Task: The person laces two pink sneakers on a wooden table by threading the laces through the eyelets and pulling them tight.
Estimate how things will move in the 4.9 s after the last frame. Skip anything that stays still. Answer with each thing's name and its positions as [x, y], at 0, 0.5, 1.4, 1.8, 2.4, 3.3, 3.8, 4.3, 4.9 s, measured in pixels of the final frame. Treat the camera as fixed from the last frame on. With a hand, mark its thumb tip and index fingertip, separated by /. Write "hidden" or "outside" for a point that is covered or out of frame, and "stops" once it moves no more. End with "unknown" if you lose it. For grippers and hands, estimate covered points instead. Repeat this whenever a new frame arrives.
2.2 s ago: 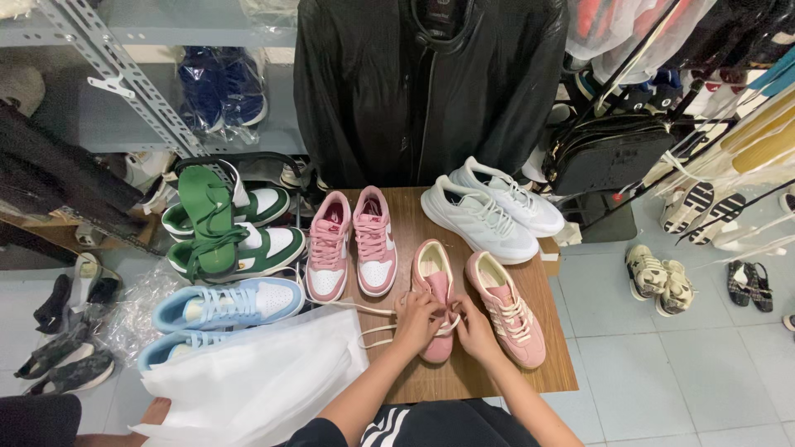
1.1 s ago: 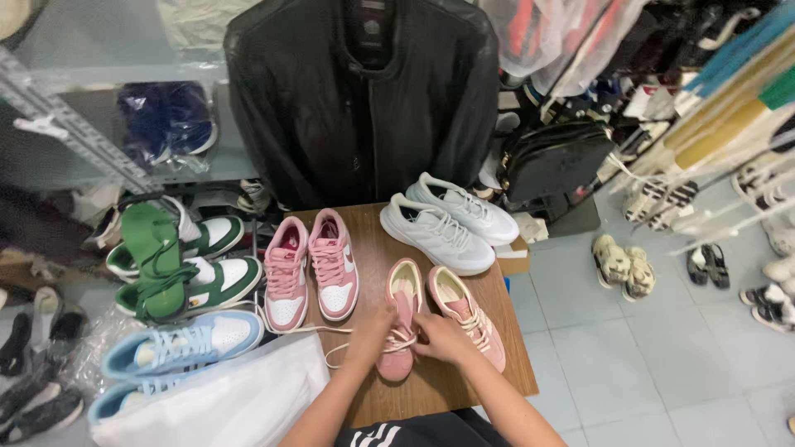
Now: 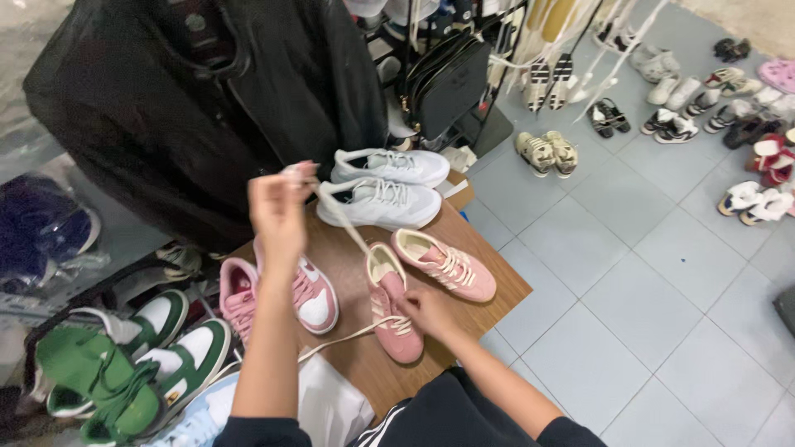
pink suede sneaker with cream stripes: [393, 304] [398, 301] [394, 298] [372, 307] [364, 312] [373, 312] [373, 312] [378, 302] [378, 305]
cream shoelace: [368, 257] [425, 299] [397, 314] [373, 317] [344, 327] [379, 317] [391, 320] [396, 338] [379, 338]
left hand: [293, 182]/[291, 181] [399, 300]/[372, 277] [347, 314]/[342, 320] [327, 311]/[322, 320] [272, 350]/[256, 344] [334, 348]/[324, 335] [329, 321]/[321, 302] [367, 339]/[361, 322] [376, 327]/[373, 324]
right hand: [400, 304]/[404, 304] [484, 258]/[466, 277] [406, 358]/[419, 302] [406, 347]/[410, 310] [386, 329]/[389, 316] [425, 303]/[427, 307] [444, 321]/[452, 328] [441, 382]/[430, 382] [396, 309]/[389, 306]

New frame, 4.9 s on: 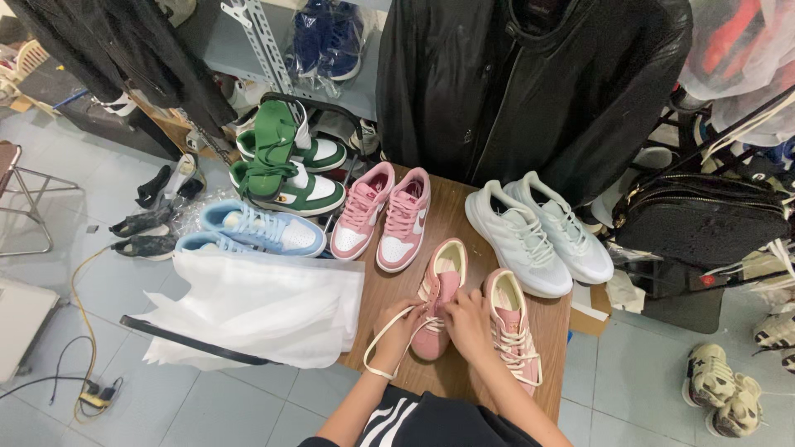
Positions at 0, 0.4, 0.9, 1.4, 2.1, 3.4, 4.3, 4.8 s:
cream shoelace: [414, 318] [420, 314] [417, 313] [455, 306] [472, 308] [453, 308] [450, 298] [450, 311]
left hand: [422, 309]/[421, 305] [423, 307]/[420, 298] [429, 303]/[417, 296] [430, 309]/[422, 294] [426, 317]/[432, 305] [426, 320]/[433, 295] [436, 316]/[432, 284] [444, 337]/[427, 305]
right hand: [446, 317]/[445, 310] [432, 315]/[434, 305] [433, 313]/[434, 307] [556, 298]/[557, 298] [656, 312]/[649, 309] [497, 295]/[506, 283] [455, 295]/[458, 293] [472, 291]/[476, 297]

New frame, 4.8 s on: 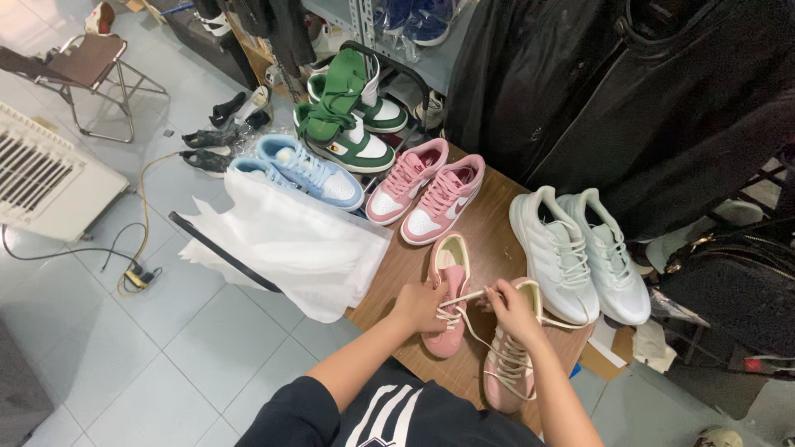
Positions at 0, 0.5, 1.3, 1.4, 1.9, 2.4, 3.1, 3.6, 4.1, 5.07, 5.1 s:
cream shoelace: [460, 303] [462, 318] [430, 301] [429, 301] [442, 308] [440, 308] [438, 293] [438, 291] [437, 282] [473, 328] [473, 328]
left hand: [447, 326]/[439, 290] [451, 299]/[454, 288] [357, 264]/[357, 281] [343, 277]/[338, 287] [446, 338]/[423, 289] [427, 310]/[413, 307] [370, 258]/[382, 248] [349, 229]/[356, 215] [355, 231]/[357, 214] [468, 322]/[476, 311] [469, 321]/[476, 311]
right hand: [488, 291]/[490, 297] [484, 349]/[489, 357] [481, 320]/[481, 313] [470, 287]/[465, 270] [457, 268]/[458, 265] [461, 270]/[462, 266] [458, 267]/[458, 265] [458, 268]/[459, 264] [470, 289]/[457, 298] [484, 329]/[480, 328] [483, 326]/[478, 326]

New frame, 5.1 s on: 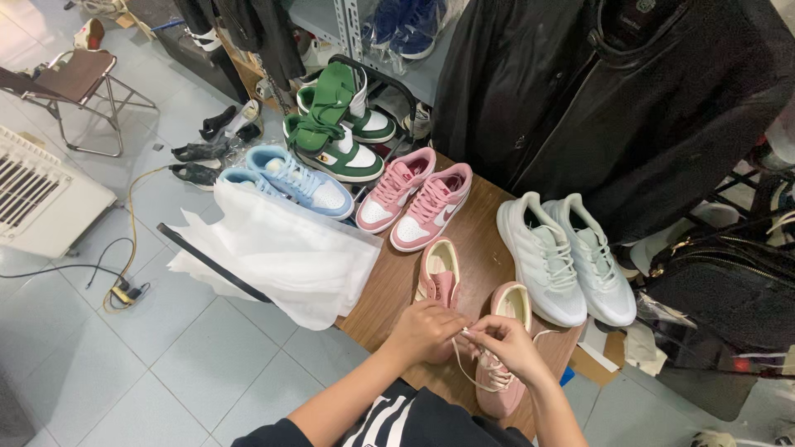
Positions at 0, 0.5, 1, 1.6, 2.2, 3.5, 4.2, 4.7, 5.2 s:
cream shoelace: [462, 335] [455, 324] [448, 322] stops
left hand: [458, 328]/[465, 318] [443, 284]/[441, 271] [455, 282]/[448, 266] [429, 311]/[464, 265] [429, 308]/[463, 268] [447, 294]/[460, 267] [443, 290]/[454, 267] [437, 280]/[435, 269] [433, 310]/[428, 306]
right hand: [472, 334]/[468, 334] [481, 327]/[476, 317] [464, 320]/[461, 315] [455, 316]/[455, 312] [449, 315]/[449, 313] stops

